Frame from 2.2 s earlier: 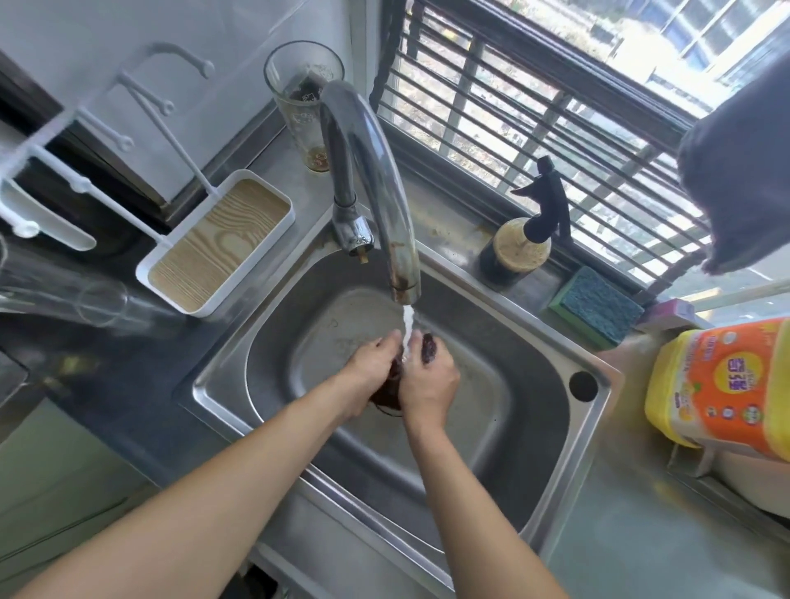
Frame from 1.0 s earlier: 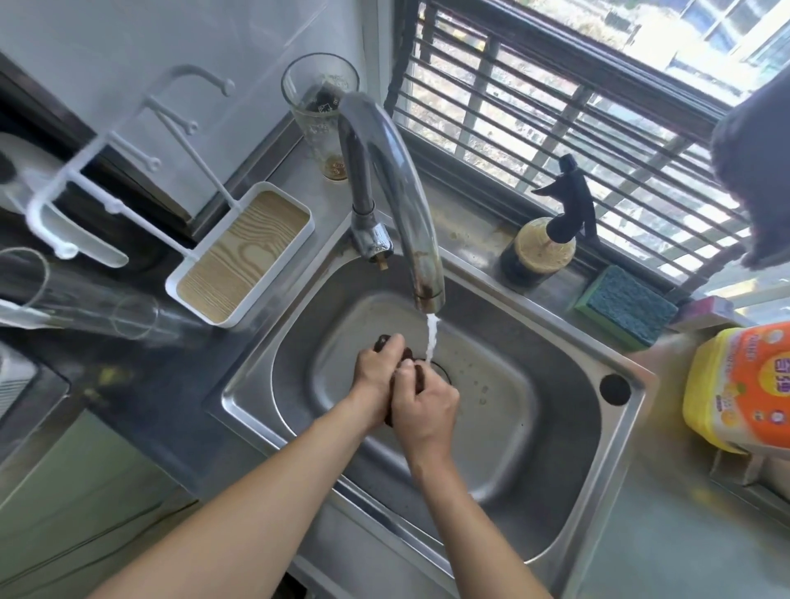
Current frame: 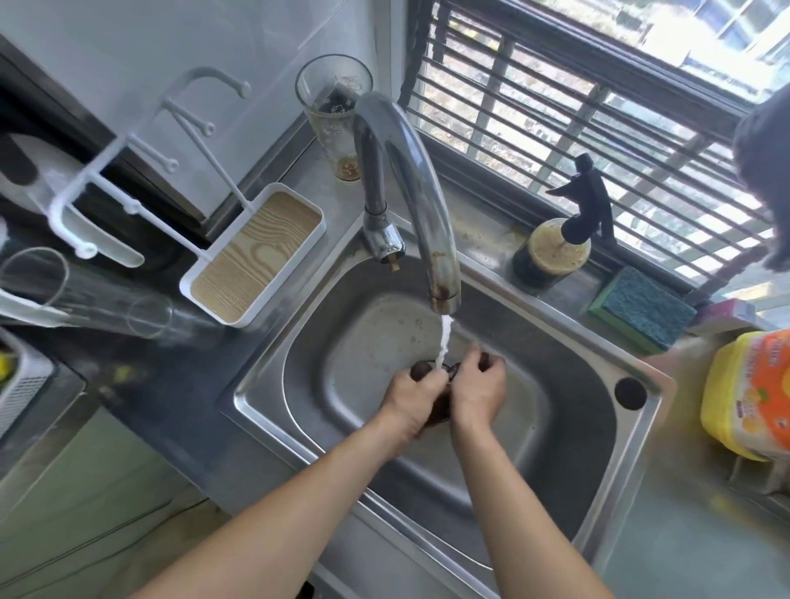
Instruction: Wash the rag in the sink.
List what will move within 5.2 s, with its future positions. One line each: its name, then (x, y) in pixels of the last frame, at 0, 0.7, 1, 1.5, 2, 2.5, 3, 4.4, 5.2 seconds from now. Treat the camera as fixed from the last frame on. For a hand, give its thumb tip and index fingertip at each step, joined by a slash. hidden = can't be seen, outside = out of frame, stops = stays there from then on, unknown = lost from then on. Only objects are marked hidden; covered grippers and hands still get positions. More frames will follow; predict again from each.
dark brown rag: (439, 385) (391, 358) (433, 385) (417, 373) (421, 373) (439, 382) (425, 371) (429, 382) (425, 395)
left hand: (442, 374)/(446, 393) (415, 343)/(418, 363) (429, 345)/(444, 370) (388, 344)/(404, 356) (423, 330)/(432, 356) (412, 374)/(424, 369) (400, 343)/(401, 358) (428, 360)/(437, 367) (438, 353)/(444, 367)
right hand: (478, 341)/(466, 357) (412, 352)/(407, 376) (480, 335)/(466, 341) (443, 346)/(446, 357) (439, 344)/(436, 360) (473, 340)/(474, 333) (442, 357)/(463, 349) (418, 369)/(429, 354) (453, 350)/(443, 368)

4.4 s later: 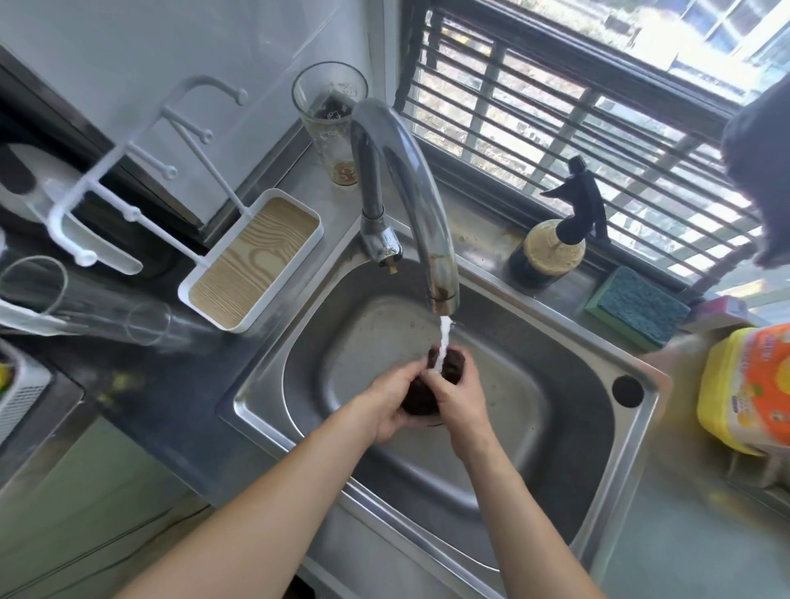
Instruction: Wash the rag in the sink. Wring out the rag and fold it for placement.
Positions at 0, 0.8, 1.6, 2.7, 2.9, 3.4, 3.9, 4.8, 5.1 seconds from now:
dark brown rag: (428, 384) (425, 397) (426, 380) (423, 381) (422, 380) (428, 376) (435, 348) (426, 390) (413, 373)
left hand: (427, 362)/(436, 369) (437, 355)/(443, 369) (411, 335)/(428, 336) (389, 263)/(403, 272) (384, 267)/(404, 274) (414, 348)/(430, 351) (422, 357)/(417, 350) (439, 419)/(449, 389) (419, 360)/(429, 370)
right hand: (418, 371)/(428, 356) (452, 351)/(442, 370) (430, 344)/(416, 351) (428, 346)/(418, 356) (431, 345)/(416, 354) (446, 327)/(447, 343) (472, 319)/(475, 332) (423, 367)/(430, 349) (442, 368)/(435, 340)

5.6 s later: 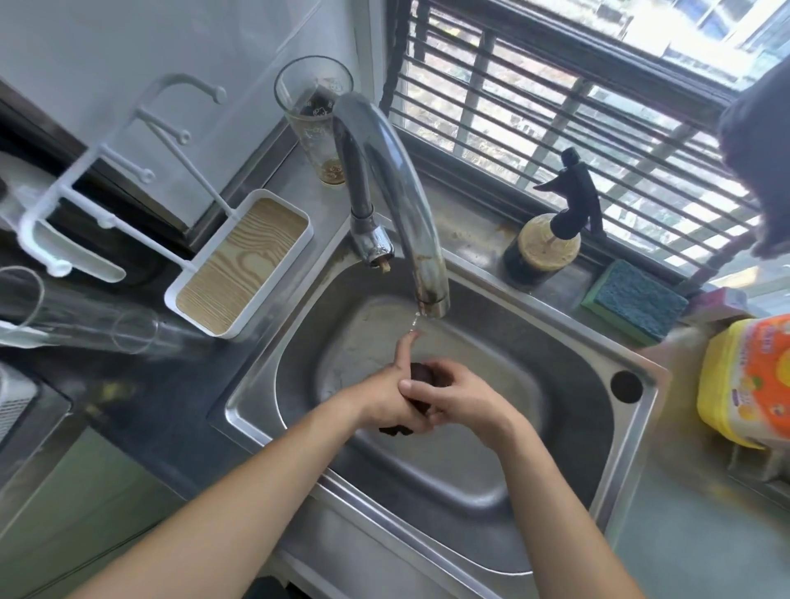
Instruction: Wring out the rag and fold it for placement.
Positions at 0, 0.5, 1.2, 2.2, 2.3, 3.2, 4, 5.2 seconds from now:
dark brown rag: (416, 393) (414, 383) (411, 386) (409, 384) (416, 390) (420, 379) (424, 374) (438, 384)
left hand: (430, 424)/(415, 332) (411, 388)/(403, 369) (405, 362)/(405, 360) (399, 388)/(397, 385) (398, 371)/(403, 368) (406, 389)/(403, 390) (406, 362)/(422, 364) (441, 376)/(444, 376)
right hand: (401, 386)/(412, 378) (434, 351)/(423, 366) (388, 415)/(410, 407) (387, 415)/(404, 391) (394, 394)/(399, 392) (431, 375)/(434, 374) (403, 401)/(432, 378) (470, 316)/(448, 319)

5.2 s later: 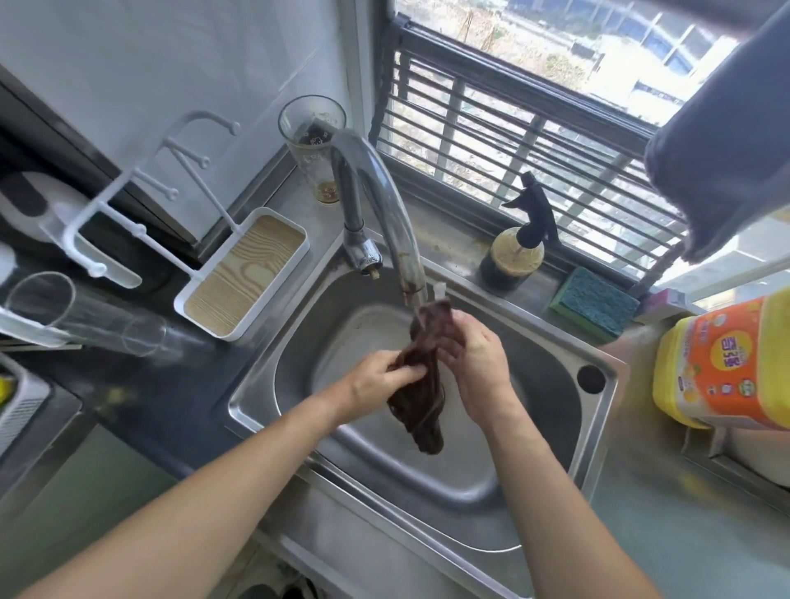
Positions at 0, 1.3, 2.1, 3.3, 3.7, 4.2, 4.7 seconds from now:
dark brown rag: (423, 377) (416, 375) (476, 430) (438, 439) (424, 414) (428, 399) (421, 390)
left hand: (426, 369)/(429, 372) (337, 331)/(334, 346) (425, 396)/(430, 419) (384, 407)/(408, 402) (373, 426)/(376, 339) (374, 354)/(368, 365) (427, 377)/(426, 382)
right hand: (451, 316)/(431, 318) (505, 357)/(513, 347) (517, 375)/(502, 352) (542, 410)/(527, 395) (479, 431)/(489, 408) (514, 384)/(521, 387) (456, 387)/(456, 377)

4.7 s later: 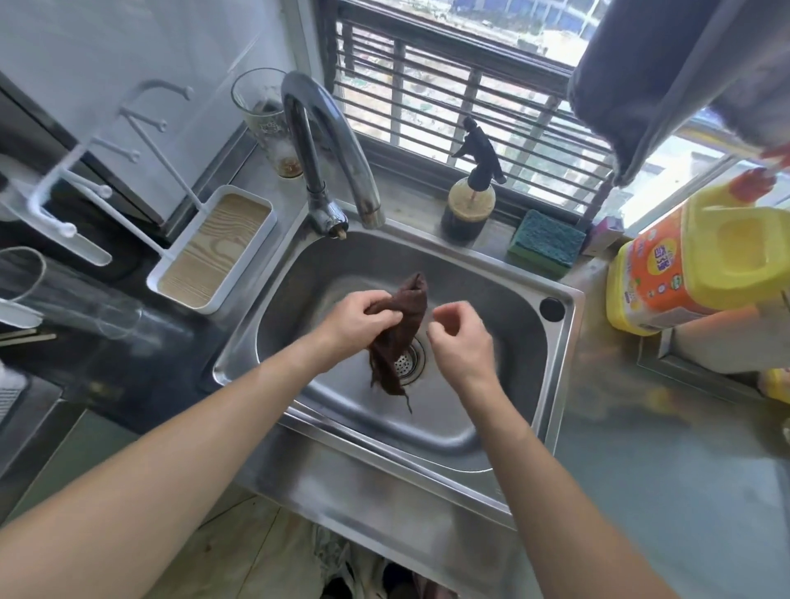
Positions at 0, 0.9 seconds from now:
dark brown rag: (396, 331) (411, 351)
left hand: (400, 318)/(400, 324) (387, 334)/(387, 331)
right hand: (428, 325)/(428, 317) (445, 345)/(455, 334)

